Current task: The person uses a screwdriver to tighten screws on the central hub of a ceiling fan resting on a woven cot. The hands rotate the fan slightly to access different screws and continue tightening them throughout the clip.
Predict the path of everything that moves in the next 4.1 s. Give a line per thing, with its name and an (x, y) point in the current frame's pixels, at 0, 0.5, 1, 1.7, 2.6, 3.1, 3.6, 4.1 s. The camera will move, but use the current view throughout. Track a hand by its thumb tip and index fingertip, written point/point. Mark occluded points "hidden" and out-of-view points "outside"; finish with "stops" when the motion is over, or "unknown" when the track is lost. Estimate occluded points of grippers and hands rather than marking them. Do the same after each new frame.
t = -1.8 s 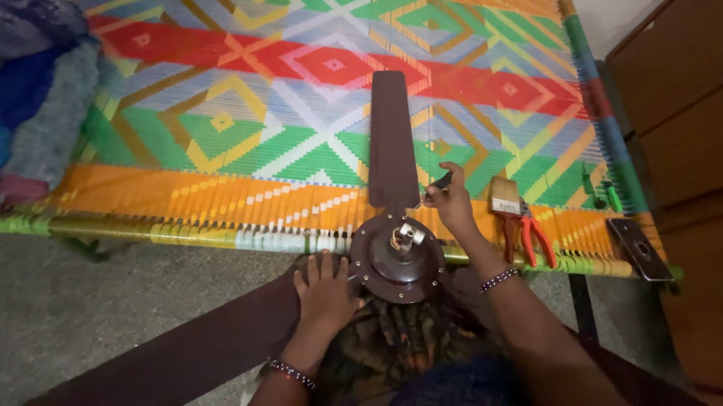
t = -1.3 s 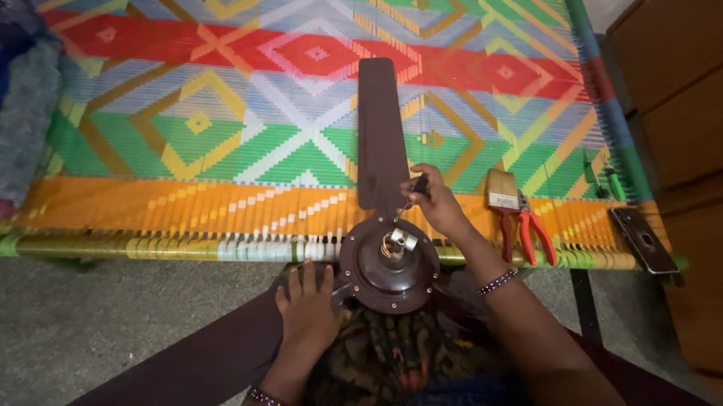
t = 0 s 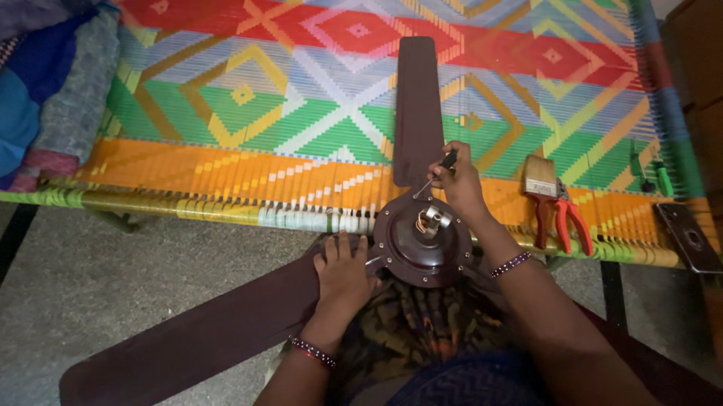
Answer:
black-handled screwdriver: (439, 170) (436, 170) (440, 167) (435, 164) (464, 159) (405, 217) stops
right hand: (438, 169)/(445, 150) (431, 168)/(438, 144) (434, 168)/(444, 141) (427, 170)/(432, 145) (458, 149)/(479, 138) (400, 211)/(410, 199) (396, 213)/(414, 187) (395, 215)/(407, 190)

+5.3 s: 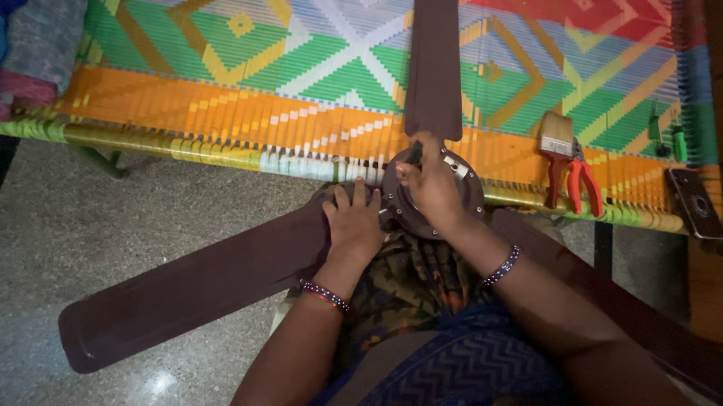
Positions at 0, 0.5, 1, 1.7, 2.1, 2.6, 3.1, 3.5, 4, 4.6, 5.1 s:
black-handled screwdriver: (410, 161) (430, 175) (428, 178) (416, 184) (420, 186) (510, 191) (519, 198) (519, 199) (501, 202) (504, 202) (532, 189)
right hand: (400, 162)/(411, 138) (430, 180)/(435, 153) (426, 182)/(432, 157) (401, 191)/(413, 166) (404, 179)/(426, 157) (512, 188)/(536, 157) (520, 196)/(548, 165) (515, 201)/(541, 166) (502, 206)/(510, 180) (494, 202)/(510, 183) (530, 186)/(558, 161)

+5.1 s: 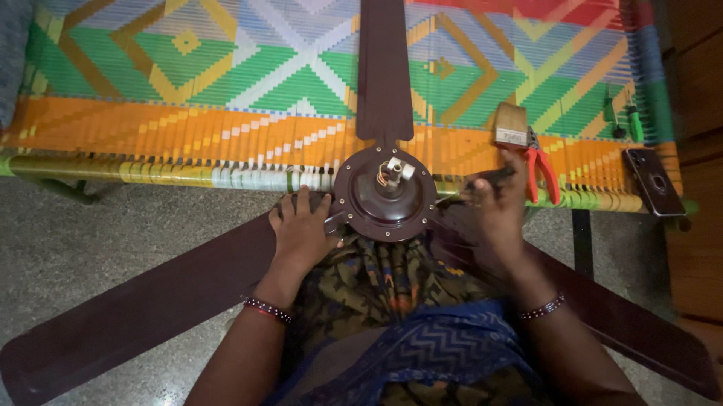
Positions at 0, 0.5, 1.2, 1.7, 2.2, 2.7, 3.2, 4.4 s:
black-handled screwdriver: (480, 182) (472, 185) (470, 188) (468, 190) (461, 192) (461, 186) (467, 185) (420, 216)
right hand: (478, 179)/(504, 152) (470, 184)/(492, 159) (466, 187)/(488, 160) (463, 187)/(486, 160) (461, 194)/(466, 170) (467, 190)/(468, 164) (464, 182)/(483, 156) (413, 217)/(425, 196)

